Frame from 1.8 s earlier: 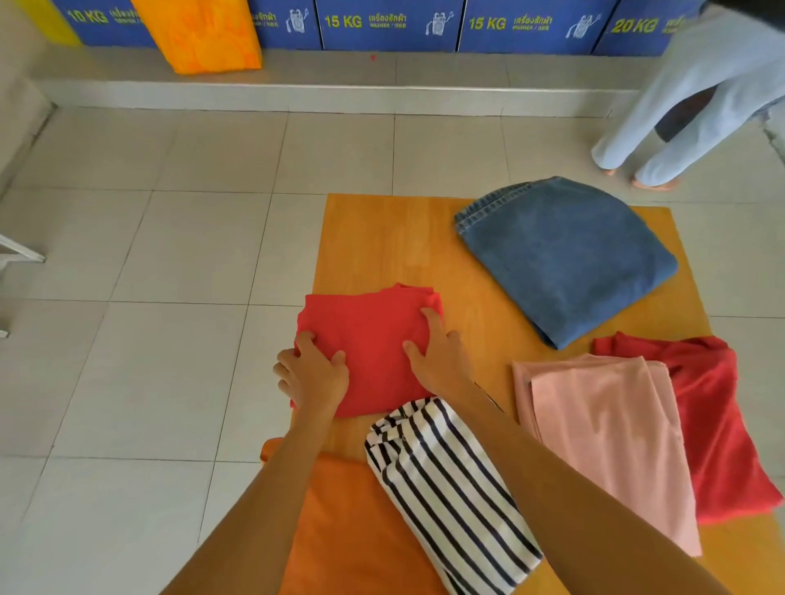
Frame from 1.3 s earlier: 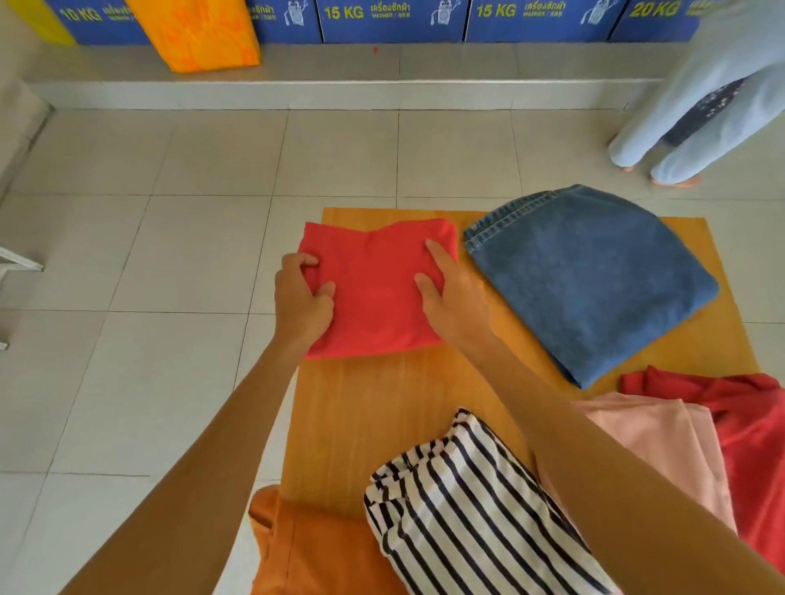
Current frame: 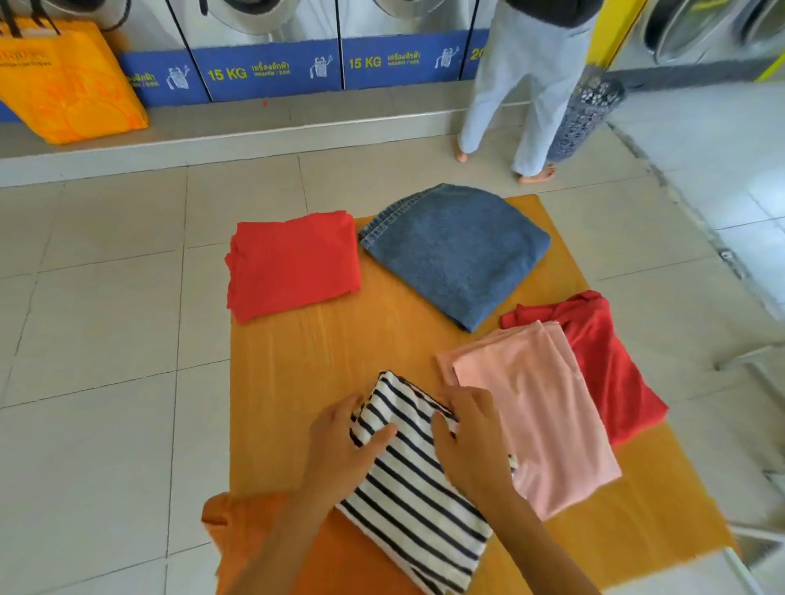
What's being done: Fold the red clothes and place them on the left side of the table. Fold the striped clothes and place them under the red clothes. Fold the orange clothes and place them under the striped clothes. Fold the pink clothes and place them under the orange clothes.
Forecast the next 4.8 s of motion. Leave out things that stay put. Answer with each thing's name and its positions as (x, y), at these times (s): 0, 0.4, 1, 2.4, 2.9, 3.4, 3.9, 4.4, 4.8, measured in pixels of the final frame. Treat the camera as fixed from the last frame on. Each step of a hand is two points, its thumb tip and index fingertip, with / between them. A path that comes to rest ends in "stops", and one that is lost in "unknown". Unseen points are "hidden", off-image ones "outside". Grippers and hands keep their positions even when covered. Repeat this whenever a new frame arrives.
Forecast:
black-and-white striped garment: (417, 485) (415, 480) (356, 409) (304, 353) stops
folded orange garment: (325, 552) (325, 552) (325, 552) (325, 552) (333, 549) (325, 463) (322, 466) (294, 460) (294, 460)
folded pink garment: (537, 415) (537, 415) (537, 415) (537, 415) (537, 415) (537, 415) (537, 415) (537, 415) (513, 409)
left hand: (395, 424)/(362, 392) (403, 447)/(381, 438) (312, 384)/(303, 379) (265, 518)/(223, 503) (277, 541)/(234, 518) (271, 454)/(235, 439) (258, 486)/(226, 448) (403, 486)/(396, 438) (471, 418)/(473, 388)
right hand: (438, 415)/(441, 391) (470, 498)/(486, 471) (420, 388)/(412, 356) (395, 494)/(393, 449) (383, 534)/(371, 496) (369, 445)/(366, 409) (396, 460)/(390, 430) (516, 524)/(499, 511) (588, 498)/(580, 480)

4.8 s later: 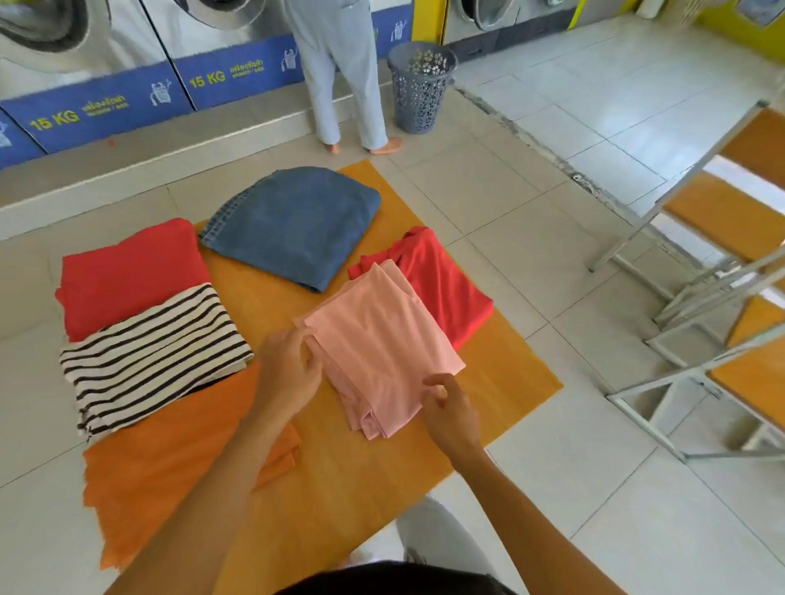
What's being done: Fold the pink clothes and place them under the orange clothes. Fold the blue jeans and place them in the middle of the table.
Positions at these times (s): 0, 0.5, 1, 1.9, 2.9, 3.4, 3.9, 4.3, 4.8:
folded pink garment: (380, 347) (390, 347) (314, 421) outside (169, 468) stops
folded blue jeans: (294, 224) (294, 224) (294, 224) (294, 224) (294, 224) (291, 223) (300, 227) (260, 209) (264, 222)
left hand: (314, 359)/(314, 335) (378, 312)/(343, 303) (265, 403)/(274, 406) outside/(134, 582) (262, 345)/(245, 313) (275, 246)/(258, 252) (277, 239)/(260, 246) (227, 223)/(209, 215) (242, 251)/(198, 235)
right hand: (429, 390)/(422, 379) (410, 385)/(402, 366) (368, 405)/(352, 377) (269, 525)/(268, 481) (326, 334)/(328, 299) (332, 190)/(334, 161) (322, 196)/(326, 174) (292, 184)/(303, 164) (301, 211)/(309, 188)

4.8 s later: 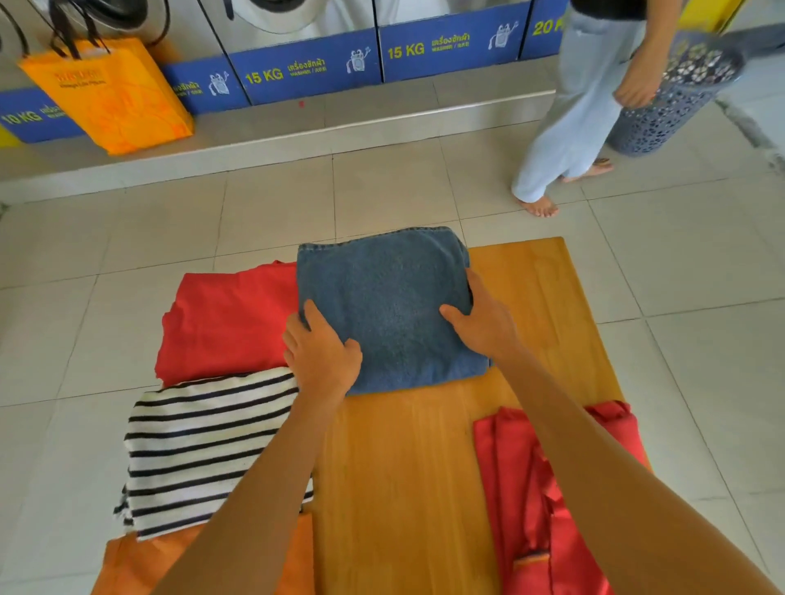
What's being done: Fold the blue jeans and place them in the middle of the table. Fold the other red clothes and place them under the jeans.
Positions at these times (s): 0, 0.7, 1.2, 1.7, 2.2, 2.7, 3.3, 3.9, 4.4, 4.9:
large red garment with tag: (540, 503) (584, 532) (501, 512) (397, 460) (395, 453) (399, 458) (401, 458) (398, 458) (402, 463) (410, 459)
left hand: (350, 341)/(309, 304) (582, 526)/(514, 440) (477, 517)/(482, 513) (400, 497)/(402, 496) (336, 500)/(345, 504) (336, 460)/(330, 475) (313, 465)/(324, 483) (320, 500)/(326, 490) (323, 521)/(318, 496) outside
right hand: (443, 304)/(465, 269) (617, 505)/(652, 481) (497, 486)/(506, 433) (383, 433)/(351, 407) (464, 453)/(467, 409) (448, 507)/(454, 470) (476, 514)/(466, 498) (477, 516)/(467, 503) (480, 543)/(474, 516) outside

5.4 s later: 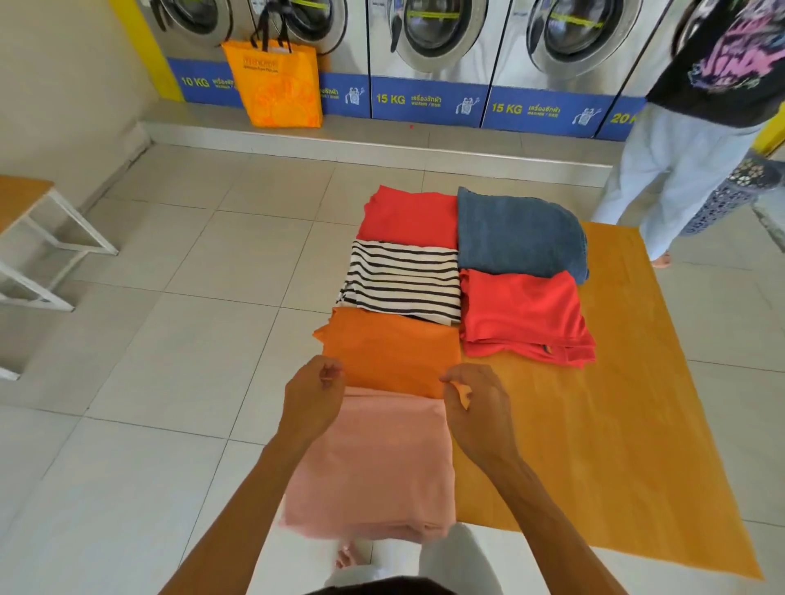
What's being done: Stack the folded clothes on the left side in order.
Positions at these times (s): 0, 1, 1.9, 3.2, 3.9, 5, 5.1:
black-and-white striped garment: (401, 282) (402, 279) (417, 197) (410, 232) stops
folded orange garment: (392, 352) (392, 352) (392, 352) (391, 353) (417, 185) (417, 204) (417, 204)
left hand: (341, 372)/(343, 366) (381, 270)/(365, 255) (395, 191)/(392, 175) (373, 332)/(346, 337) (392, 161)/(374, 165) (356, 264)/(344, 256) (348, 311)/(344, 298)
right hand: (451, 389)/(442, 380) (431, 280)/(456, 270) (452, 196)/(458, 184) (434, 351)/(439, 326) (463, 179)/(461, 165) (459, 272)/(458, 262) (448, 305)/(448, 296)

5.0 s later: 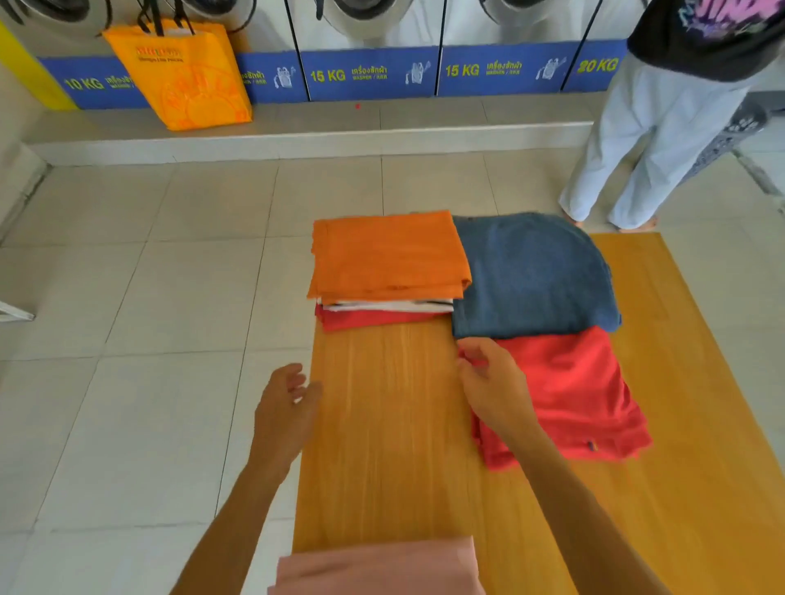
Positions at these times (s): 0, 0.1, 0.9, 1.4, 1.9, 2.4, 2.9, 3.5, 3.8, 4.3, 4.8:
folded pink garment: (378, 569) (378, 569) (385, 592) (385, 590) outside outside (392, 589) (401, 435) (402, 289) (389, 247) (386, 251)
left hand: (319, 379)/(301, 362) (320, 460)/(312, 435) outside outside outside/(330, 580) (324, 578)/(329, 562) (312, 535)/(297, 526) (330, 376)/(326, 394) (335, 227)/(333, 246) (336, 198)/(329, 213) (324, 221)/(307, 220)
right hand: (463, 363)/(458, 345) (458, 423)/(454, 404) outside/(470, 582) outside/(473, 566) outside/(450, 554) (448, 589)/(469, 573) (465, 536)/(489, 535) (482, 394)/(494, 416) (476, 244)/(484, 266) (445, 207)/(453, 217) (435, 216)/(451, 219)

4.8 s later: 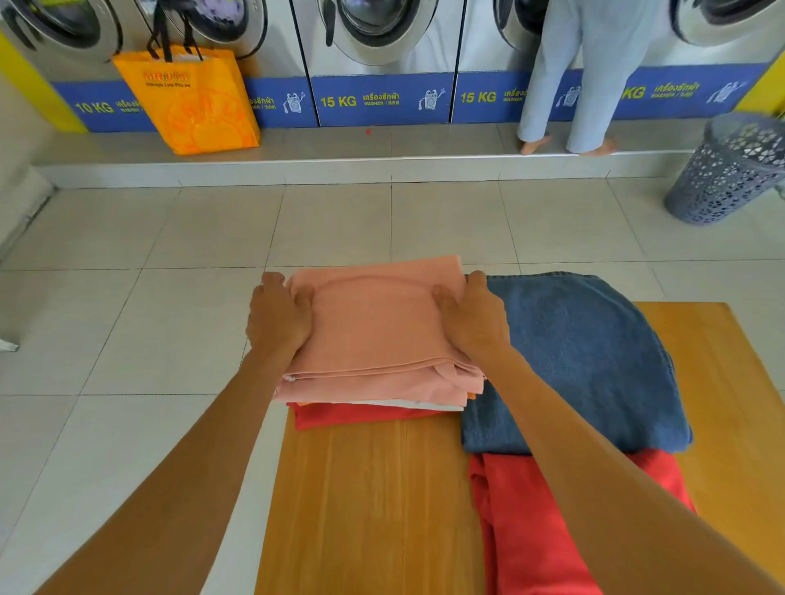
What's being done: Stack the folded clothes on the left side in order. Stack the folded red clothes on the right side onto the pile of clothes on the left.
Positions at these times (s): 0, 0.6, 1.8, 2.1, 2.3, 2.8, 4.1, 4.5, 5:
folded pink garment: (378, 330) (373, 413) stops
large red garment with tag: (534, 521) (534, 521) (501, 492) (387, 302) (373, 321) (374, 325) (375, 320) (378, 323) (383, 323)
left hand: (303, 288)/(284, 284) (363, 328)/(346, 293) (434, 415)/(430, 429) (322, 241)/(316, 265) (322, 267)/(314, 287) (314, 279)/(284, 259) (302, 355)/(293, 352) (310, 343)/(307, 348) (377, 319)/(368, 281)
right hand: (443, 286)/(463, 288) (421, 316)/(433, 284) (599, 445)/(587, 440) (463, 234)/(473, 260) (431, 264)/(450, 276) (432, 281)/(445, 242) (488, 354)/(474, 349) (491, 376)/(475, 369) (453, 310)/(431, 298)

